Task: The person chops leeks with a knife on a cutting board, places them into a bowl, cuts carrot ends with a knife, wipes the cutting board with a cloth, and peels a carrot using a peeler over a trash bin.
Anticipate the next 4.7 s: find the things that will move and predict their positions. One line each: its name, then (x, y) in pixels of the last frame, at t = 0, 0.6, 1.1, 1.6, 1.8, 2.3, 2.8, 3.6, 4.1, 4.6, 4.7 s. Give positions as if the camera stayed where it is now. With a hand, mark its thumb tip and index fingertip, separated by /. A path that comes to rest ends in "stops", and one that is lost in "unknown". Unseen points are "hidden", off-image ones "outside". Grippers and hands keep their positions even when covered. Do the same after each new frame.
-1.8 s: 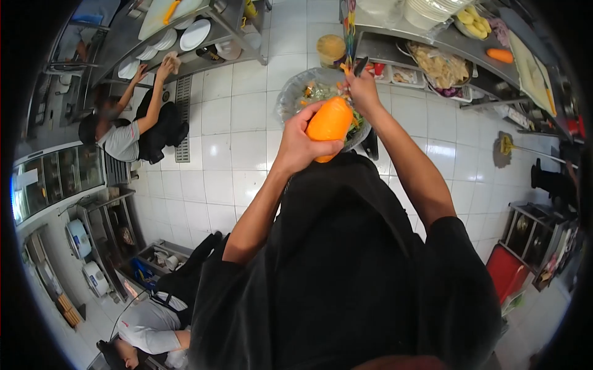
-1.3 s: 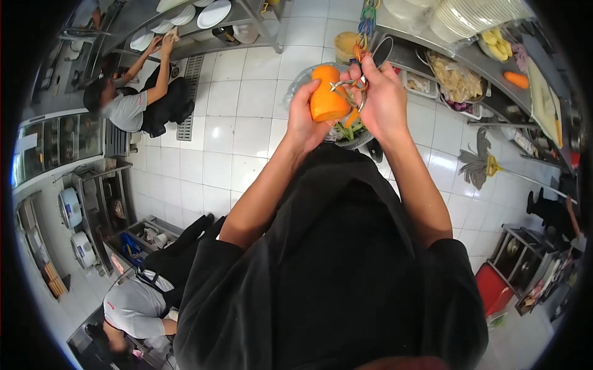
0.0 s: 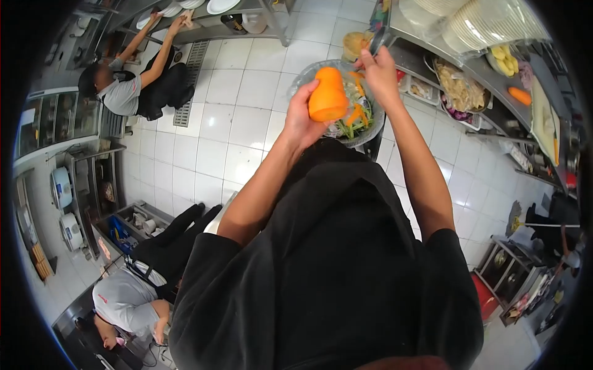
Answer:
thick stubby carrot: (328, 94) (340, 89) (336, 103) (332, 95) (341, 93) (331, 108) (327, 98) (330, 109) (333, 99) (334, 105) (333, 105)
metal peeler on a colorful chain: (372, 50) (367, 71) (365, 52) (364, 72) (366, 77) (362, 54) (370, 67) (365, 53) (380, 53) (380, 57) (380, 72)
left hand: (314, 80)/(335, 80) (328, 72)/(348, 70) (322, 88)/(346, 89) (320, 77)/(341, 74) (328, 75)/(350, 72) (316, 93)/(341, 94) (313, 78)/(334, 78) (314, 92)/(342, 93) (342, 118)/(336, 89) (342, 123)/(334, 91) (343, 123)/(334, 90)
right hand: (363, 51)/(362, 52) (368, 55)/(361, 54) (356, 50)/(356, 55) (368, 57)/(360, 56) (368, 62)/(361, 62) (351, 51)/(353, 54) (372, 50)/(364, 50) (354, 54)/(356, 57) (383, 40)/(374, 40) (369, 55)/(365, 55) (370, 69)/(368, 70)

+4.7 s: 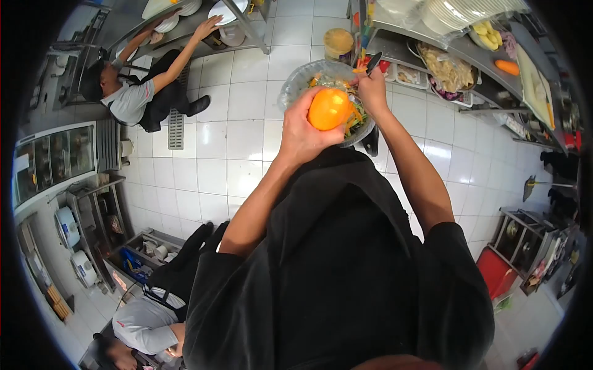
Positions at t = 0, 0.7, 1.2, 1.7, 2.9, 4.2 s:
thick stubby carrot: (330, 109) (324, 91) (322, 108) (314, 100) (322, 109) (340, 129)
metal peeler on a colorful chain: (369, 68) (354, 73) (347, 53) (351, 69) (363, 52) hidden
left hand: (342, 126)/(328, 93) (306, 73)/(330, 67) (305, 95)/(334, 93) (299, 85)/(322, 78) (323, 105)/(325, 86) (341, 113)/(342, 113)
right hand: (358, 65)/(356, 67) (361, 52)/(351, 55) (342, 44)/(342, 48) (355, 52)/(345, 53) (365, 51)/(369, 49) (468, 197)/(470, 194)

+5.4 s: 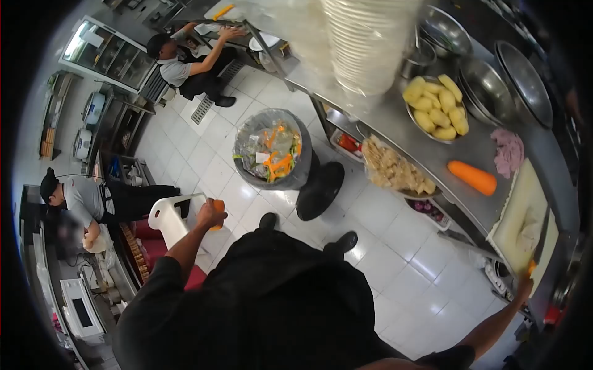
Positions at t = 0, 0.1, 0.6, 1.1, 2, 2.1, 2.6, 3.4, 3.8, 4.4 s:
thick stubby carrot: (217, 214) (212, 212) (180, 208) (144, 120) (183, 33) (190, 20) outside stops
chef's knife with orange handle: (538, 250) (530, 254) (220, 214) (184, 109) (210, 8) (214, 3) outside (224, 4) stops
chef's knife with orange handle: (225, 10) (225, 10) (225, 10) (225, 10) (225, 10) (225, 10) (225, 10) (220, 25) (190, 112) (234, 222)
left hand: (224, 214)/(212, 202) (219, 213)/(207, 202) (178, 200)/(183, 201) (140, 118)/(147, 113) (187, 32)/(188, 31) (194, 19)/(194, 17) outside (199, 86)/(203, 82) (213, 108)/(218, 106) (213, 134)/(212, 135)
right hand: (523, 271)/(525, 280) (511, 282)/(514, 285) (294, 250)/(308, 245) (230, 146)/(234, 142) (202, 27)/(214, 20) (207, 21)/(218, 14) (222, 15)/(229, 11) (213, 50)/(219, 39) (177, 146)/(177, 137) (215, 214)/(222, 225)

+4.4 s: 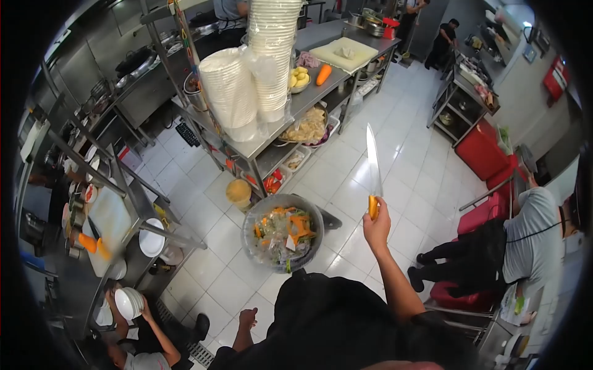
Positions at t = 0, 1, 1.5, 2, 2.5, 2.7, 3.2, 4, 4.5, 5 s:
long tapered carrot: (323, 74) (323, 74) (323, 74) (325, 84) (295, 195) (271, 254) (258, 312) (271, 220) (289, 208) (289, 231)
metal peeler on a colorful chain: hidden hidden hidden hidden hidden hidden hidden hidden (283, 225) (282, 195)
chef's knife with orange handle: (373, 174) (338, 56) (333, 50) (342, 57) stops
left hand: (255, 308)/(255, 314) (321, 320)/(321, 326) (323, 253)/(314, 263) (327, 173)/(315, 180) (280, 193)/(288, 193) (252, 250)/(262, 247) (240, 321)/(246, 309) (243, 215)/(262, 207) (261, 202)/(280, 191) (258, 229)/(278, 211)
right hand: (369, 215)/(378, 198) (345, 70)/(345, 62) (343, 61)/(337, 53) (335, 88)/(327, 80) (308, 188)/(299, 183) (242, 160)/(237, 148) (204, 138)/(207, 137) (258, 174)/(254, 180) (286, 208)/(283, 233) (280, 191)/(275, 195)

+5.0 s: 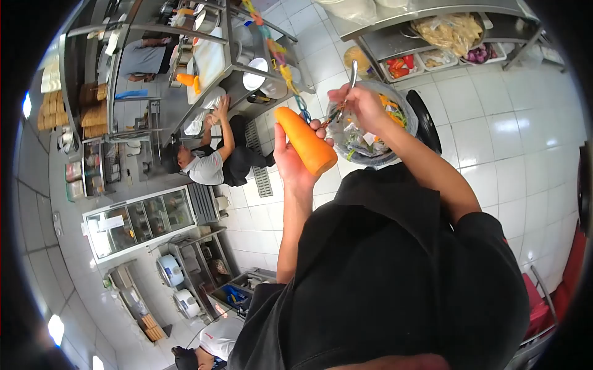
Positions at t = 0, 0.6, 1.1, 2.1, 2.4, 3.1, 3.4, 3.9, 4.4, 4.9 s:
long tapered carrot: (307, 141) (274, 135) (310, 140) (322, 138) (328, 140) (318, 140) (324, 133) (320, 133) (313, 134) (324, 133)
metal peeler on a colorful chain: (347, 94) (317, 140) (297, 141) (316, 127) (325, 93) (336, 76) (332, 74) (332, 114) (312, 126) (326, 121)
left hand: (276, 125)/(302, 117) (250, 120)/(269, 114) (290, 126)/(306, 122) (306, 129)/(317, 124) (308, 128)/(327, 123) (298, 128)/(316, 125) (305, 123)/(320, 119) (299, 127)/(315, 120) (296, 124)/(307, 121) (307, 123)/(319, 115)
right hand: (346, 90)/(339, 91) (316, 133)/(309, 132) (297, 124)/(290, 118) (309, 112)/(307, 114) (319, 82)/(321, 86) (335, 79)/(331, 70) (336, 78)/(332, 69) (328, 99)/(325, 94) (308, 109)/(302, 103) (320, 106)/(317, 101)

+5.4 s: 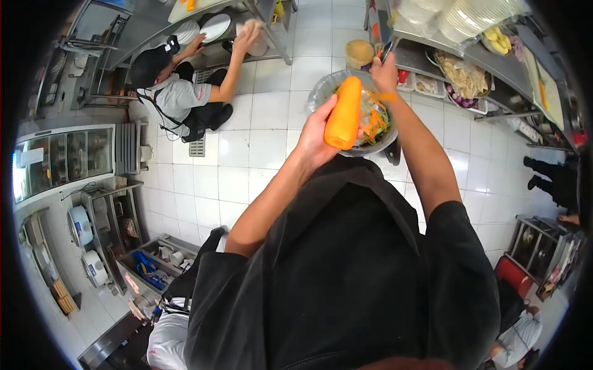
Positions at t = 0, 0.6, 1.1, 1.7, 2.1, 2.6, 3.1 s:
long tapered carrot: (344, 114) (348, 106) (352, 100) (338, 108) (345, 107) (362, 105) (354, 108)
metal peeler on a colorful chain: (385, 54) (380, 95) (375, 94) (385, 54) (396, 62) (400, 68) (386, 80)
left hand: (332, 96)/(353, 102) (338, 90)/(357, 90) (339, 85)/(356, 89) (327, 95)/(349, 101) (353, 113)/(352, 102) (369, 120)/(365, 100) (357, 128)/(358, 103)
right hand: (376, 58)/(381, 56) (390, 75)/(384, 71) (386, 75)/(378, 69) (378, 55)/(385, 57) (402, 48)/(398, 51) (411, 50)/(404, 50) (380, 71)/(379, 72)

